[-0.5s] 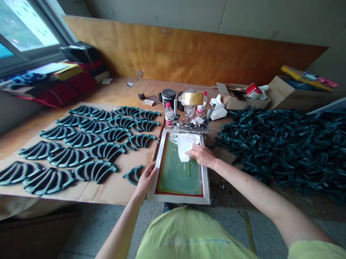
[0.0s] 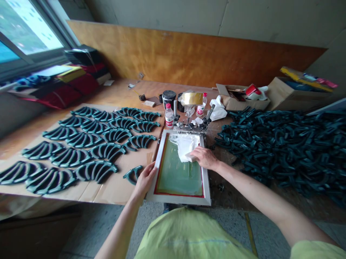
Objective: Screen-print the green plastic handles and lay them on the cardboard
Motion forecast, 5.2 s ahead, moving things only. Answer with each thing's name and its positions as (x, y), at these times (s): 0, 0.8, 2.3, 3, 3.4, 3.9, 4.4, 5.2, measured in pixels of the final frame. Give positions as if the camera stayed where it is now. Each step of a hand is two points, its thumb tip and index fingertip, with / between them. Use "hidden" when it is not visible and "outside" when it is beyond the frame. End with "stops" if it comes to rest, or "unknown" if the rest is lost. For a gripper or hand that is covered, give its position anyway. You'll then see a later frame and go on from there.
screen-printing frame with yellow edge: (181, 168) (183, 116) (182, 163) (181, 167) (181, 168) (184, 155) (188, 117) (188, 117)
small squeegee: (191, 155) hidden (190, 127) (191, 153) (190, 157) (192, 128) stops
green plastic handle: hidden (190, 154) (124, 182) stops
left hand: (158, 167)/(157, 163) (156, 134)/(162, 135) (146, 149)/(154, 148) (158, 164)/(155, 160) (158, 164)/(157, 161) (144, 141)/(154, 143) (173, 155)/(177, 159) unknown
right hand: (193, 155)/(188, 154) (194, 157)/(192, 154) (209, 145)/(204, 141) (195, 154)/(191, 156) (193, 156)/(188, 157) (205, 128)/(205, 123) (186, 161)/(186, 160) (226, 151)/(231, 145)

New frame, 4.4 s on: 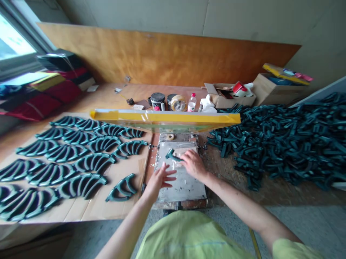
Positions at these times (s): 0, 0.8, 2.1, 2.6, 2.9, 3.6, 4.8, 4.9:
screen-printing frame with yellow edge: (167, 122) (167, 122) (173, 172) (173, 172) (173, 172) (174, 147) (187, 120) (187, 120)
small squeegee: (180, 131) (180, 131) (180, 131) (181, 154) (180, 155) (180, 126) stops
green plastic handle: (174, 156) hidden (105, 206) stops
green plastic handle: hidden (222, 145) hidden hidden hidden hidden (104, 216) (103, 215)
right hand: (179, 165)/(179, 163) (218, 149)/(223, 143) (189, 138)/(188, 128) (188, 154)/(184, 158) (187, 155)/(182, 156) (202, 135)/(202, 140) (229, 154)/(223, 155) (228, 154)/(223, 153)

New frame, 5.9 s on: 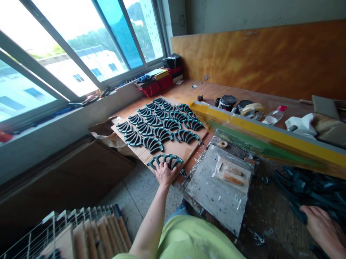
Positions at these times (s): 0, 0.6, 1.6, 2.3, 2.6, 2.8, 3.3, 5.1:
screen-printing frame with yellow edge: (259, 137) (259, 137) (223, 170) (213, 180) (213, 181) (213, 180) (238, 142) (218, 173)
small squeegee: (243, 139) (243, 139) (243, 139) (232, 174) (230, 167) (237, 161) (254, 139) (254, 139)
green plastic handle: (165, 160) (177, 146) hidden (177, 148) stops
green plastic handle: (158, 160) (171, 143) hidden (172, 146) stops
green plastic handle: (152, 163) (166, 144) stops
green plastic handle: (177, 163) (185, 151) hidden (185, 153) stops
green plastic handle: (171, 160) (181, 148) hidden (182, 150) stops
green plastic handle: (300, 214) (273, 186) hidden hidden hidden hidden (171, 165) (171, 165)
left hand: (176, 166)/(169, 163) (183, 156)/(178, 150) (192, 138)/(198, 144) (194, 163)/(194, 157) (194, 162)/(194, 158) (195, 162)/(194, 156) (196, 120)/(204, 127) (191, 143)/(197, 147)
right hand: (306, 221)/(299, 211) (273, 192)/(274, 189) (253, 176)/(251, 173) (240, 177)/(232, 177) (236, 174)/(228, 171) (232, 166)/(229, 159) (249, 169)/(252, 166) (259, 171)/(255, 166)

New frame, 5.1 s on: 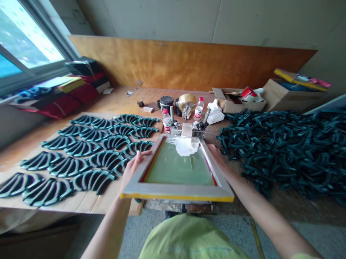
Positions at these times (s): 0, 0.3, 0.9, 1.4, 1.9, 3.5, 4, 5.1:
screen-printing frame with yellow edge: (179, 165) (179, 173) (179, 174) (178, 174) (180, 125) (179, 162) (179, 173) (180, 155)
small squeegee: (187, 130) (184, 137) (185, 152) (187, 132) (187, 132) (187, 132) (185, 146) (189, 128)
green plastic handle: hidden hidden hidden hidden (188, 158) hidden (127, 191) (127, 191)
left hand: (142, 153)/(152, 153) (156, 171)/(152, 164) (156, 171)/(154, 165) (148, 161)/(153, 159) (150, 139)/(157, 140) (139, 151)/(150, 152) (156, 172)/(155, 165) (135, 141)/(150, 145)
right hand: (204, 147)/(202, 145) (188, 143)/(186, 135) (192, 156)/(188, 158) (191, 135)/(190, 123) (191, 162)/(191, 158) (203, 151)/(199, 149) (189, 150)/(187, 150) (207, 134)/(206, 131)

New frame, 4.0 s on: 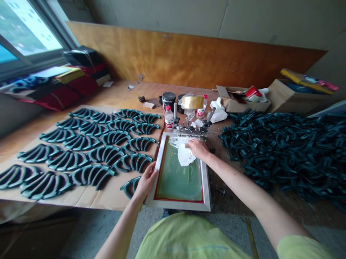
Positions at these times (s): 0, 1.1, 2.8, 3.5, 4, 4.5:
screen-printing frame with yellow edge: (180, 172) (184, 155) (188, 122) (181, 173) stops
small squeegee: (188, 145) (192, 127) hidden (189, 136) (194, 155) (189, 141)
left hand: (158, 170)/(156, 163) (138, 139)/(153, 143) (136, 130)/(144, 134) (157, 171)/(153, 164) (157, 172)/(156, 166) (156, 170)/(153, 163)
right hand: (191, 149)/(189, 149) (210, 133)/(209, 131) (194, 160)/(190, 158) (191, 142)/(190, 135) (195, 158)/(192, 159) (190, 145)/(186, 136)

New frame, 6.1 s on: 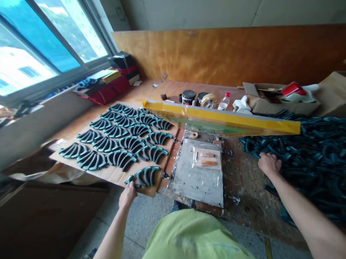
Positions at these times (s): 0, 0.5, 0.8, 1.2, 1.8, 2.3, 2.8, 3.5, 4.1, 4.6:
screen-printing frame with yellow edge: (212, 122) (212, 122) (207, 120) (193, 169) (193, 170) (193, 171) (203, 125) (224, 121) stops
small squeegee: hidden hidden hidden (207, 134) (208, 154) (206, 140) hidden hidden hidden hidden
green plastic handle: (133, 182) (133, 182) (133, 182) (133, 182) (133, 182) (133, 182) (133, 180) (133, 179) (133, 181) (130, 174)
green plastic handle: (261, 155) (203, 157) (204, 157) hidden hidden hidden (204, 157) (129, 182) (125, 186) (124, 178)
left hand: (137, 181)/(139, 189) (148, 143)/(151, 148) (155, 113)/(170, 124) (170, 163)/(168, 155) (170, 164)/(170, 159) (170, 163)/(167, 156) (160, 116)/(170, 123) (158, 173)/(163, 180) (127, 183)/(134, 192) (126, 178)/(129, 186)
right hand: (261, 159)/(259, 157) (208, 160)/(204, 158) (212, 160)/(206, 155) (213, 138)/(213, 128) (210, 157)/(207, 160) (206, 145)/(204, 137) (218, 156)/(217, 153) (182, 191)/(176, 186) (152, 192)/(152, 182) (146, 189)/(147, 179)

